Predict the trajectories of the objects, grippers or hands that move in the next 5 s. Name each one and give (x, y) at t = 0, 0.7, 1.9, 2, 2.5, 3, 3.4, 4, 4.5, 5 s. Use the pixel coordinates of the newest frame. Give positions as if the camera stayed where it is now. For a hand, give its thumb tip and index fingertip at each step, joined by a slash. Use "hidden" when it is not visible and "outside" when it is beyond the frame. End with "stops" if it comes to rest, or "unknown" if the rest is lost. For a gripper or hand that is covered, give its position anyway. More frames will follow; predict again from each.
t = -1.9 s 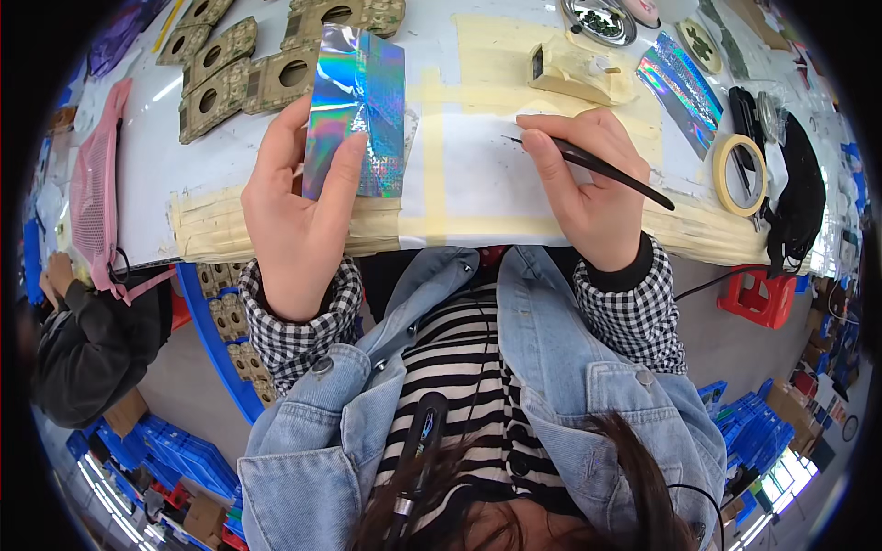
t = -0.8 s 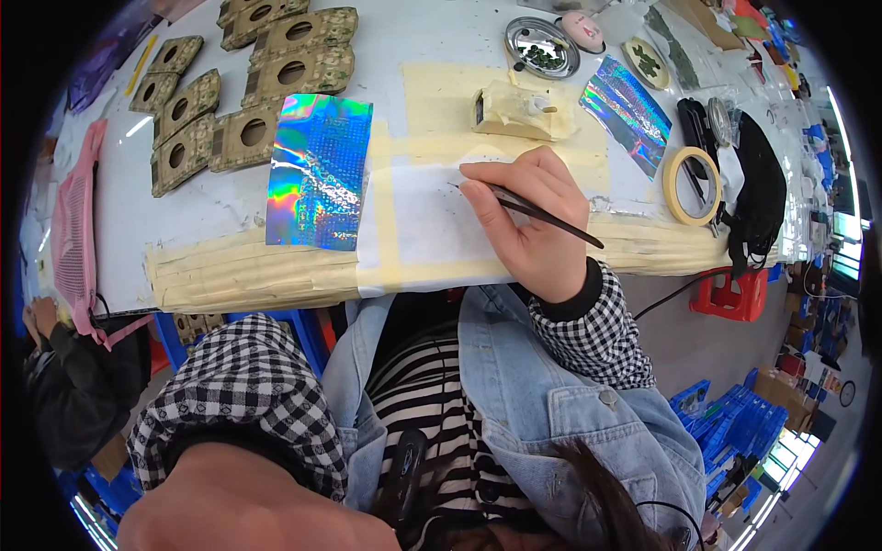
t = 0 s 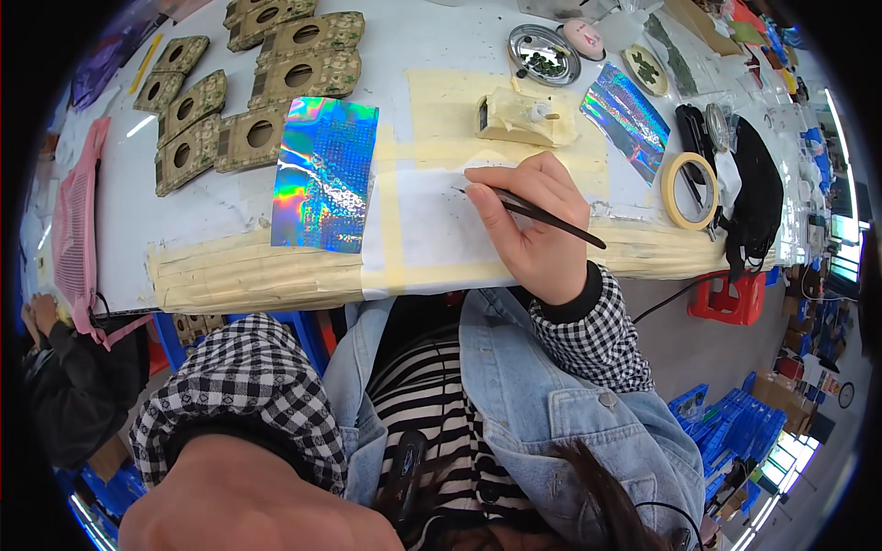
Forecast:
holographic sticker sheet: (325, 175) (325, 175) (325, 175) (325, 175) (326, 174) (386, 139) (386, 132) (387, 140) (383, 137) (376, 132)
black tweezers: (535, 212) (534, 209) (554, 207) (560, 211) (657, 245) (519, 277) (508, 273) (498, 269) stops
left hand: outside (351, 549)/outside (382, 212)/(390, 185) (321, 188)/(310, 171) (318, 189)/(279, 171) (368, 171)/(372, 147) (374, 161)/(368, 134) (396, 176)/(373, 137) (393, 178)/(360, 132) (396, 183)/(355, 134)
right hand: (472, 193)/(481, 180) (468, 193)/(476, 180) (488, 185)/(494, 174) (495, 187)/(501, 172) (654, 229)/(622, 165) (459, 266)/(481, 194) (430, 252)/(429, 202) (427, 239)/(425, 193) (430, 244)/(426, 196) (428, 238)/(423, 190)

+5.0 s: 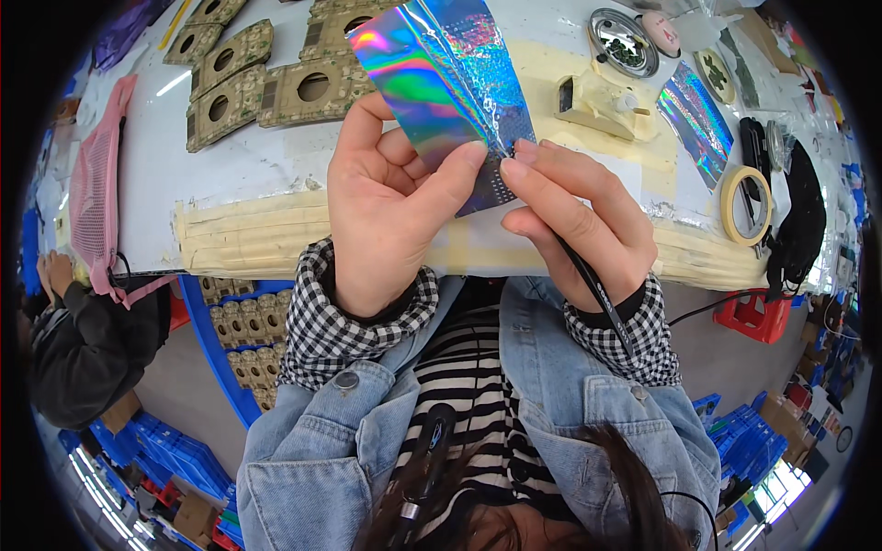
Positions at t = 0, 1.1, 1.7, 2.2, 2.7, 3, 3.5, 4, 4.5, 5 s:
holographic sticker sheet: (452, 96) (452, 96) (452, 97) (445, 99) (445, 100) (444, 100) (444, 100) (443, 99) (421, 86) (409, 79)
black tweezers: (576, 260) (593, 242) (575, 261) (570, 265) (569, 265) (569, 265) (568, 265) (569, 264) (576, 272) (567, 268)
left hand: (471, 156)/(427, 96) (479, 160)/(432, 103) (474, 150)/(439, 90) (472, 149)/(434, 93) (472, 151)/(438, 93) (472, 151)/(438, 93) (472, 151)/(437, 90) (472, 151)/(437, 90) (415, 125)/(384, 78) (386, 118)/(380, 74)
right hand: (500, 220)/(506, 168) (524, 198)/(527, 157) (509, 217)/(509, 170) (505, 216)/(501, 175) (500, 225)/(493, 178) (502, 225)/(496, 177) (500, 223)/(494, 175) (501, 227)/(494, 175) (520, 238)/(518, 200) (526, 230)/(522, 193)

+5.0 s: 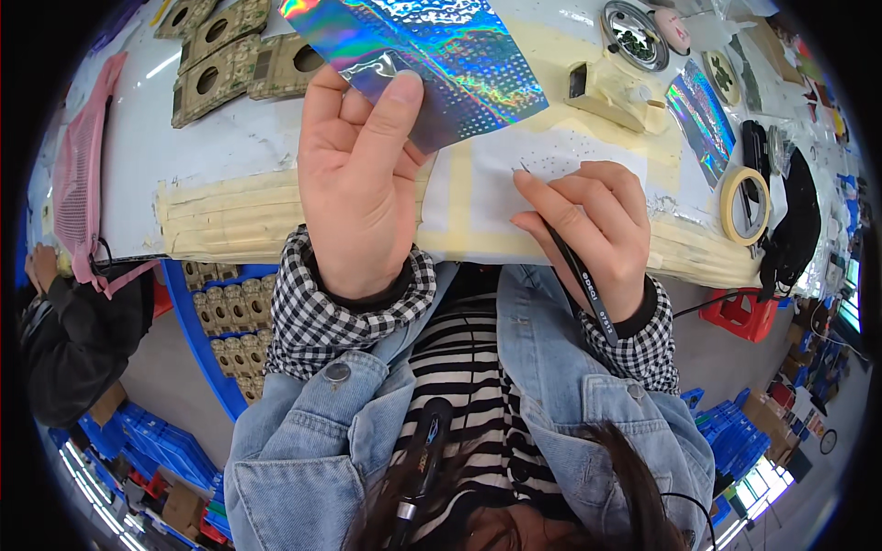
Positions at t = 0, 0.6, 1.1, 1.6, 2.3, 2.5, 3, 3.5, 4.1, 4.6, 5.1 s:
holographic sticker sheet: (422, 48) (451, 75) (468, 83) (443, 83) (436, 83) (434, 83) (438, 77) (446, 88) (448, 87) (449, 89) (467, 91)
black tweezers: (572, 258) (607, 236) (588, 269) (576, 270) (573, 264) (572, 264) (575, 264) (545, 267) stops
left hand: (391, 89)/(386, 44) (385, 99)/(425, 59) (472, 134)/(428, 74) (465, 129)/(413, 68) (467, 132)/(411, 71) (466, 134)/(409, 72) (474, 144)/(405, 79) (462, 124)/(416, 73) (462, 131)/(420, 78) (464, 133)/(414, 78) (471, 139)/(416, 80)
right hand: (528, 217)/(529, 177) (557, 198)/(568, 157) (517, 232)/(519, 172) (499, 225)/(495, 167) (495, 214)/(493, 155) (502, 215)/(495, 155) (505, 209)/(499, 148) (483, 217)/(485, 163) (482, 222)/(486, 168) (485, 228)/(489, 175) (499, 219)/(494, 175)

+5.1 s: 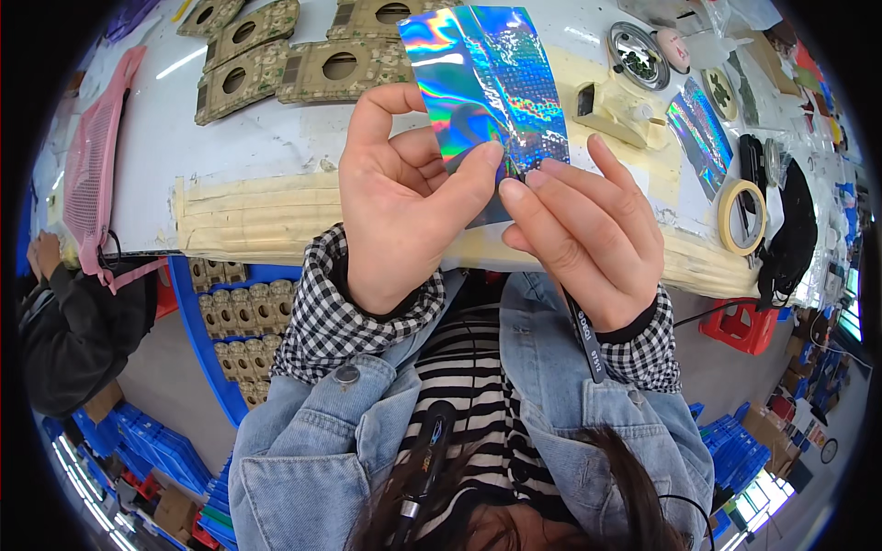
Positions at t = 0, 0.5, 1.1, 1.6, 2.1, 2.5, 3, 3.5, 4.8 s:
holographic sticker sheet: (488, 107) (483, 107) (487, 110) (488, 114) (489, 118) (482, 130) (483, 133) (480, 129) (497, 124)
black tweezers: (560, 273) (582, 281) (561, 278) (561, 278) (561, 278) (560, 282) (564, 284) (603, 277) (618, 255)
right hand: (513, 227)/(512, 185) (540, 244)/(537, 204) (519, 228)/(513, 185) unknown

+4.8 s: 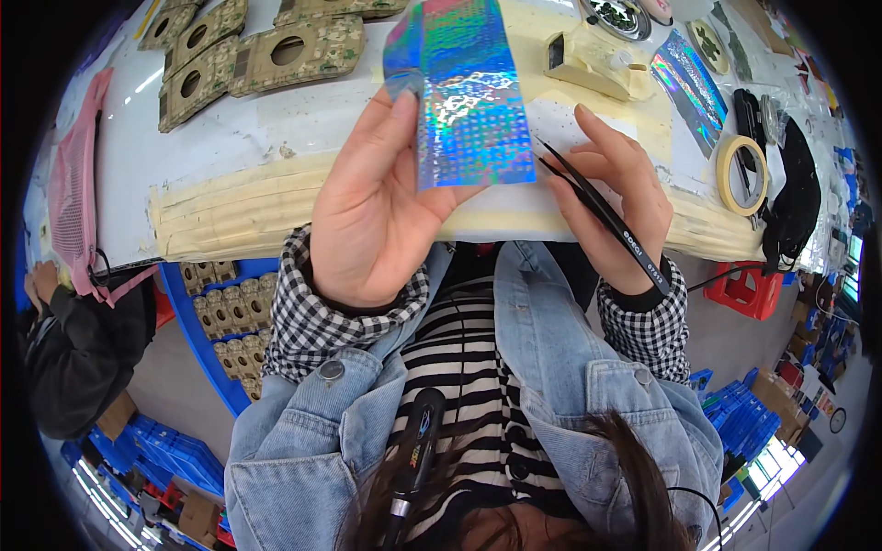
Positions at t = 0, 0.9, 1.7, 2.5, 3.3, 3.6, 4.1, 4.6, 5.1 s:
holographic sticker sheet: (459, 85) (473, 88) (447, 85) (369, 101) (369, 101) (369, 101) (369, 101) (366, 72) (464, 98)
black tweezers: (606, 216) (614, 219) (616, 220) (597, 218) (599, 218) (604, 217) (634, 224) (626, 243) (616, 300)
left hand: (392, 94)/(451, 63) (418, 90)/(453, 71) (378, 99)/(401, 64) (458, 190)/(487, 165) (528, 214)/(515, 158) (530, 214)/(516, 159) (368, 136)/(288, 87) (359, 145)/(326, 99) (467, 165)/(417, 88)
right hand: (558, 181)/(578, 111) (563, 180)/(605, 105) (563, 180)/(609, 103) (549, 180)/(582, 104) (549, 179)/(586, 101) (558, 176)/(601, 101) (586, 176)/(608, 135) (568, 201)/(588, 161) (520, 284)/(538, 203)

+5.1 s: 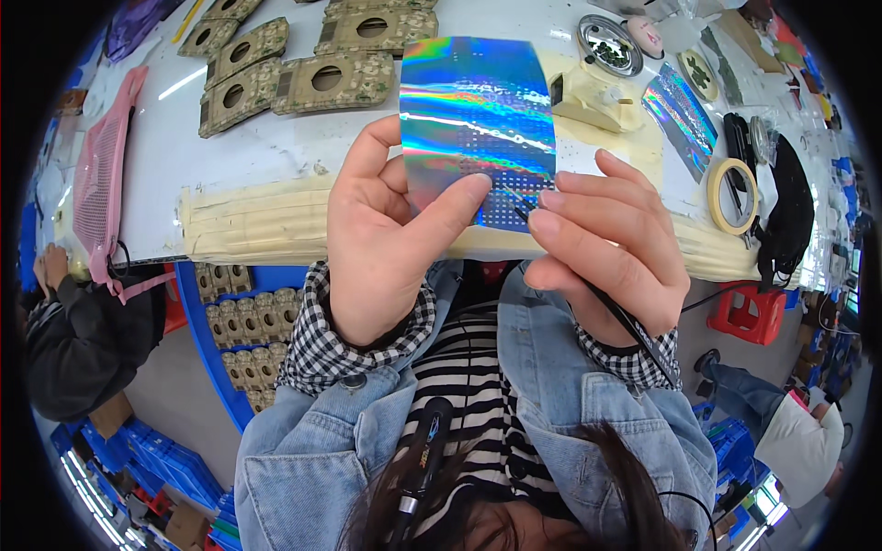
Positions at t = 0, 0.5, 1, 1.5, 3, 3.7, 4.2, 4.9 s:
black tweezers: (604, 296) (596, 284) (595, 282) (592, 283) (577, 284) (595, 270) (601, 257) (574, 283)
right hand: (522, 286)/(537, 216) (519, 265)/(521, 204) (517, 265)/(520, 204) (514, 262)/(514, 202) (503, 264)/(503, 209) (515, 258)/(512, 201) (519, 248)/(516, 199) (505, 267)/(499, 209)

